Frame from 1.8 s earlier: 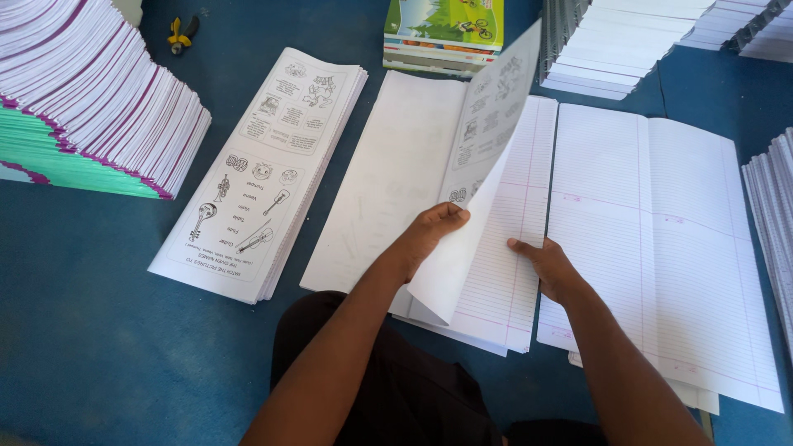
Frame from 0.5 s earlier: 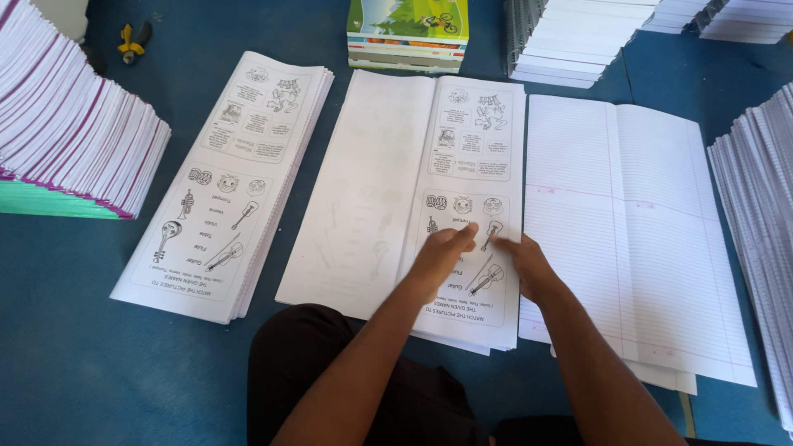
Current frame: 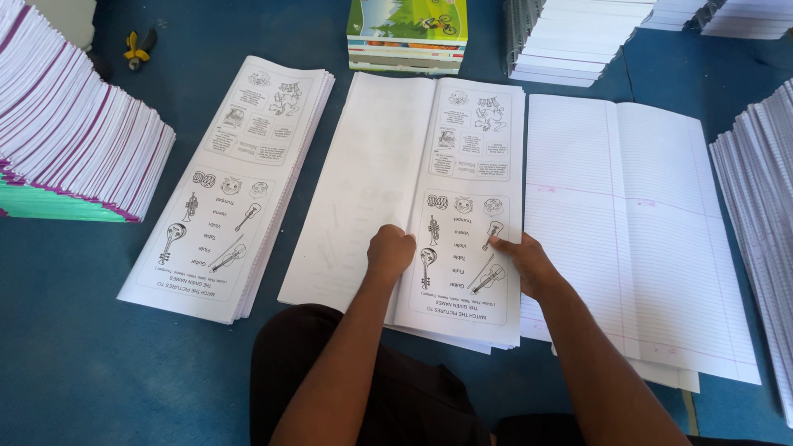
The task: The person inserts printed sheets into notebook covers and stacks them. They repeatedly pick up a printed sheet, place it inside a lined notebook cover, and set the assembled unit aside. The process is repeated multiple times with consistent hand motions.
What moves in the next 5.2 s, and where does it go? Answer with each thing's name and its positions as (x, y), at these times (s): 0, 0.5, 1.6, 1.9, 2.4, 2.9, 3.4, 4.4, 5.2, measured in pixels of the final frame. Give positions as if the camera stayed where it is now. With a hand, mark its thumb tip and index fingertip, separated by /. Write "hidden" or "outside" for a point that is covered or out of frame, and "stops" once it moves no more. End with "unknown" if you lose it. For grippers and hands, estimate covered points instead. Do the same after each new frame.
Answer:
folded illustrated sheet with lined pages: (467, 208) (475, 210) (479, 210) (476, 210) (482, 170) (503, 103) (516, 97) (519, 122) (476, 73)
left hand: (411, 237)/(404, 241) (436, 243)/(435, 242) (443, 253)/(440, 250) (440, 257)/(434, 257) (437, 207)/(443, 207) (446, 113)/(454, 104) (442, 124)/(450, 117) (437, 184)/(442, 176) (399, 123)/(401, 110)
right hand: (492, 238)/(494, 236) (496, 237)/(494, 234) (507, 238)/(500, 240) (503, 240)/(501, 233) (517, 225)/(510, 216) (531, 189)/(535, 168) (559, 121)/(573, 84) (548, 151)/(551, 130) (520, 126)/(516, 130)

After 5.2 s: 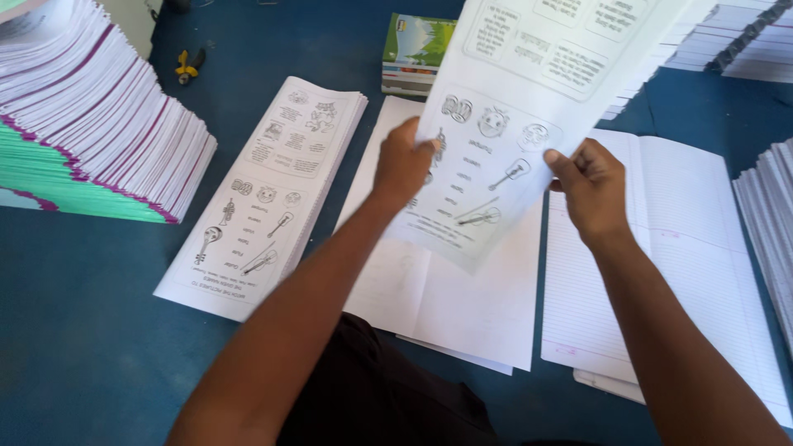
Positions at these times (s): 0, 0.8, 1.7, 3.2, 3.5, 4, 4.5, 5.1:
folded illustrated sheet with lined pages: (511, 102) (296, 131) (275, 188) stops
left hand: (436, 144)/(438, 132) (224, 154)/(228, 142) (216, 202)/(210, 198) (300, 188)/(302, 181) (356, 228)/(346, 223) (353, 244)/(333, 234) (349, 243)/(333, 236) (419, 250)/(428, 241)
right hand: (551, 151)/(547, 155) (317, 162)/(322, 169) (290, 200)/(301, 203) (368, 217)/(377, 200) (425, 252)/(431, 231) (433, 275)/(438, 251) (434, 278)/(439, 254) (509, 269)/(515, 250)

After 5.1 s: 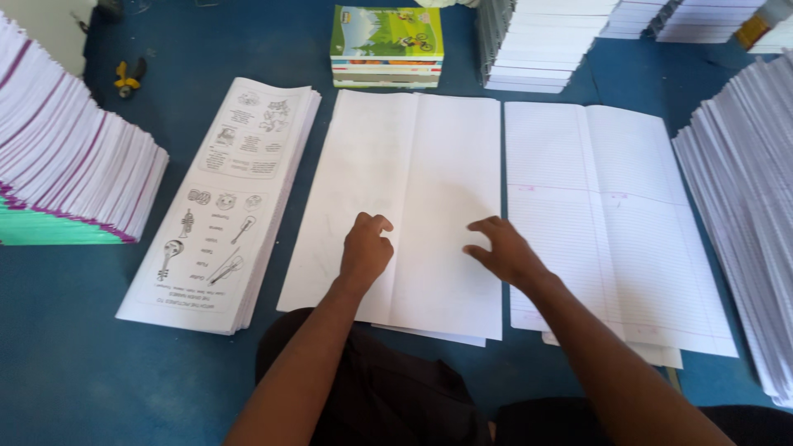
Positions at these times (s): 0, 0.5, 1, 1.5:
left hand: (379, 241)/(387, 230) (410, 243)/(414, 235) (418, 251)/(418, 243) (420, 250)/(419, 245)
right hand: (467, 249)/(472, 229) (526, 320)/(530, 291) (539, 328)/(538, 313) (555, 298)/(564, 293)

